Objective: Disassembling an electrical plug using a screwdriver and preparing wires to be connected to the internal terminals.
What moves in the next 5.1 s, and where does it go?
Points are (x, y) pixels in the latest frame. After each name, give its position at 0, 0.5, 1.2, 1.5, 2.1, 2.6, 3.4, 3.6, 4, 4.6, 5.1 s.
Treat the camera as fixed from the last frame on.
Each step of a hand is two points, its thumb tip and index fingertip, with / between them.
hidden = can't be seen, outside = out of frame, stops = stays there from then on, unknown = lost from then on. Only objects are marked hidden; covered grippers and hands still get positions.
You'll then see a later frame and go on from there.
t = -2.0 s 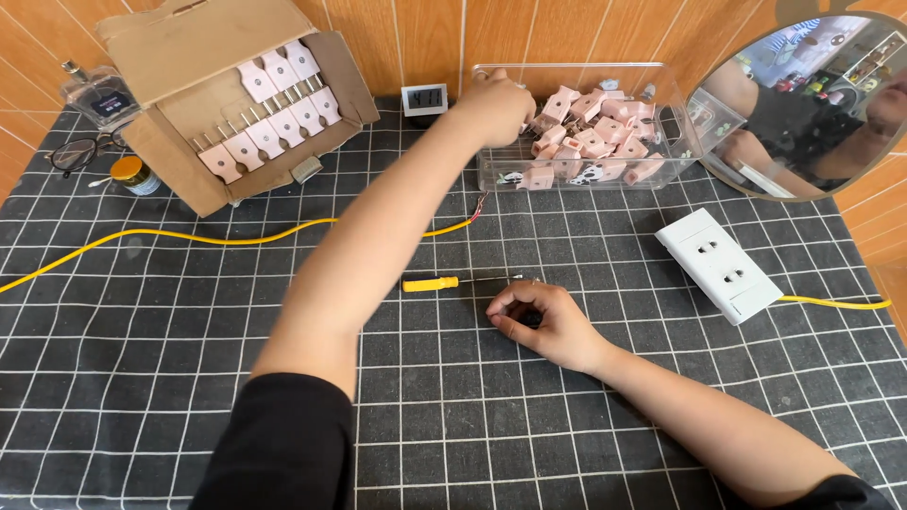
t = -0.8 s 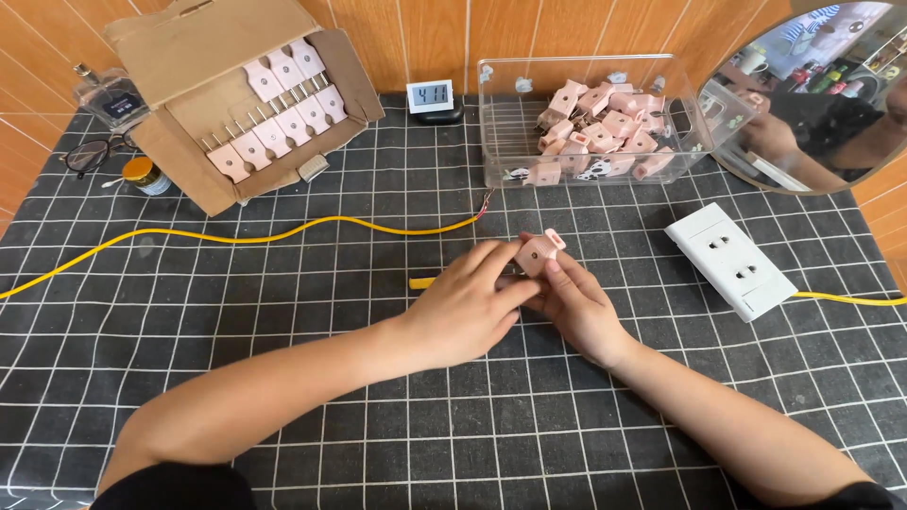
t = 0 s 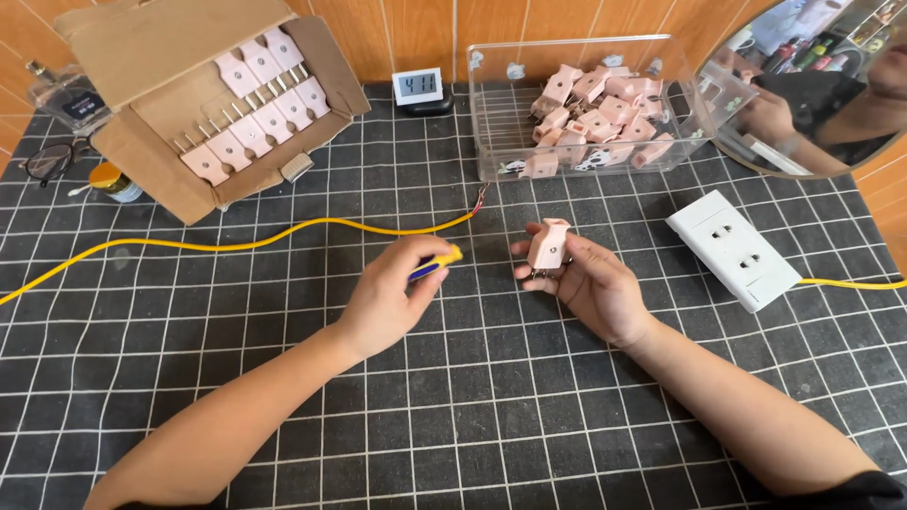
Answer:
yellow-handled screwdriver: (448, 258) (460, 272) (460, 274) (462, 280) (462, 277) (459, 267) stops
left hand: (447, 268)/(448, 248) (454, 282)/(468, 260) (451, 284)/(475, 274) (450, 286)/(480, 283) (454, 284)/(472, 263) (445, 273)/(466, 253) (446, 272)/(461, 253) (444, 271)/(458, 262) (440, 267)/(454, 259) (449, 270)/(453, 245) (451, 276)/(462, 254)
right hand: (571, 239)/(527, 229) (545, 266)/(536, 246) (539, 261)/(532, 235) (549, 253)/(529, 236) (554, 261)/(543, 232) (551, 262)/(544, 235) (541, 264)/(538, 235) (536, 272)/(535, 240) stops

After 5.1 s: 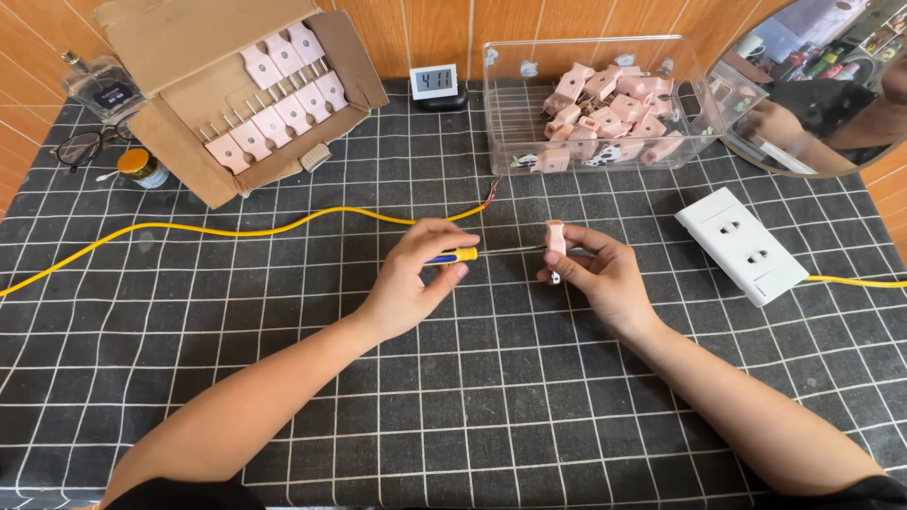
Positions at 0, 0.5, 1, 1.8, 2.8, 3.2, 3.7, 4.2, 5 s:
right hand: (544, 256)/(546, 228) (544, 256)/(545, 230) (542, 257)/(542, 232) (543, 257)/(550, 234) (541, 259)/(544, 238) (546, 254)/(548, 233) (540, 261)/(546, 232) (541, 263)/(545, 233) (552, 244)/(566, 219)

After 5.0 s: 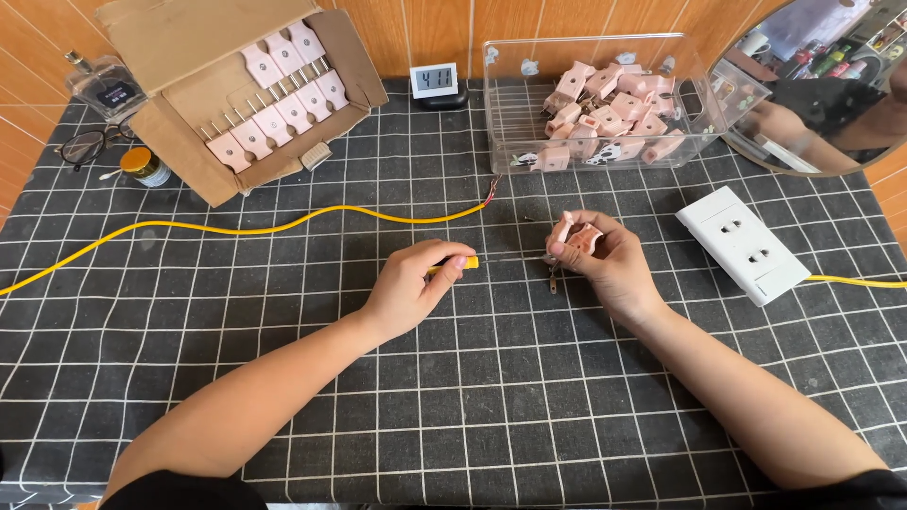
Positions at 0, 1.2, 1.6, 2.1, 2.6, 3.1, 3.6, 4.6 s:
yellow-handled screwdriver: (471, 262) (485, 287) (483, 285) (483, 284) (483, 285) (482, 285) (476, 279) (468, 261)
pink plug casing: (563, 232) (575, 221) (579, 228) (579, 228) (591, 191) stops
pink plug casing half: (584, 241) (606, 225) (635, 191) (619, 221) (617, 214) (615, 205) stops
metal plug prong: (551, 279) (551, 279) (551, 279) (551, 279) (551, 279) (551, 279) (546, 277) (555, 247)
left hand: (463, 255)/(474, 251) (480, 286)/(490, 280) (477, 286)/(488, 278) (477, 283)/(489, 276) (477, 285)/(489, 278) (476, 285)/(488, 277) (470, 279)/(482, 270) (462, 263)/(472, 253)
right hand: (551, 242)/(564, 217) (569, 219)/(583, 216) (622, 193)/(624, 183) (608, 221)/(602, 209) (607, 219)/(602, 201) (588, 247)/(579, 239) (561, 285)/(549, 279) (565, 244)/(553, 239)

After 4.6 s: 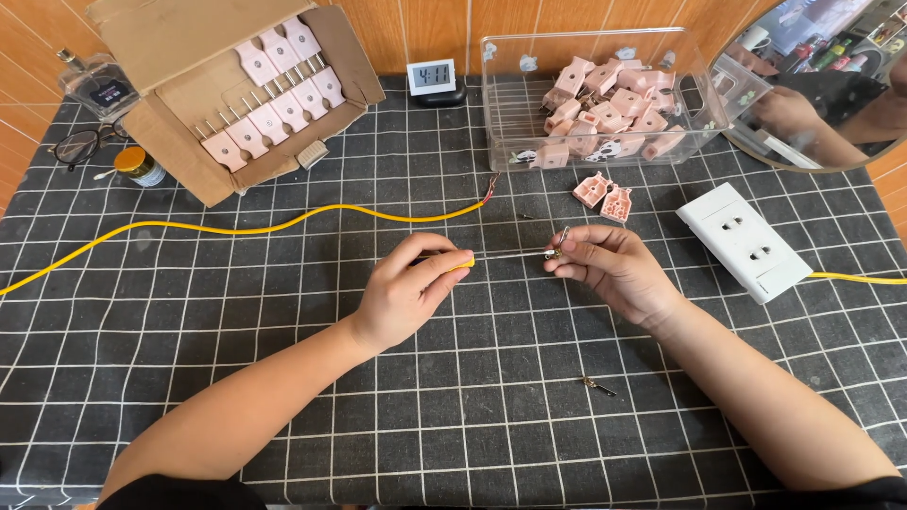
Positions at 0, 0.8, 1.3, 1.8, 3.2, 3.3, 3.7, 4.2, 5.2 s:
yellow cable with stripped wires: (265, 229) (265, 229) (265, 229) (265, 229) (264, 231) (266, 237) (274, 276) (282, 278) (291, 286)
left hand: (461, 263)/(472, 253) (464, 261)/(480, 249) (460, 258)/(473, 256) (465, 265)/(475, 251) (461, 254)/(445, 230) (458, 254)/(446, 235) (457, 259)/(474, 240) (466, 286)/(484, 280) (469, 298)/(484, 293)

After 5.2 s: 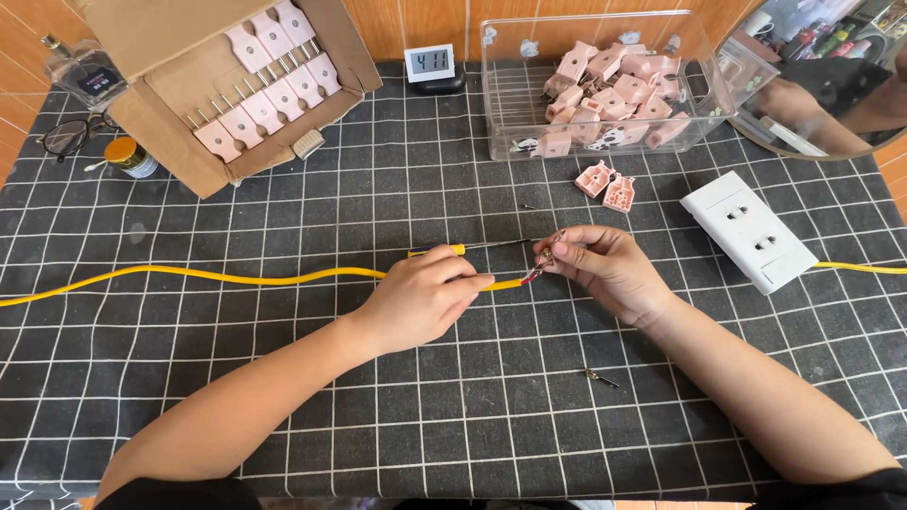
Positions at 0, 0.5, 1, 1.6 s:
left hand: (469, 291)/(484, 286) (443, 254)/(464, 240) (453, 244)/(461, 239) (455, 237)/(462, 242)

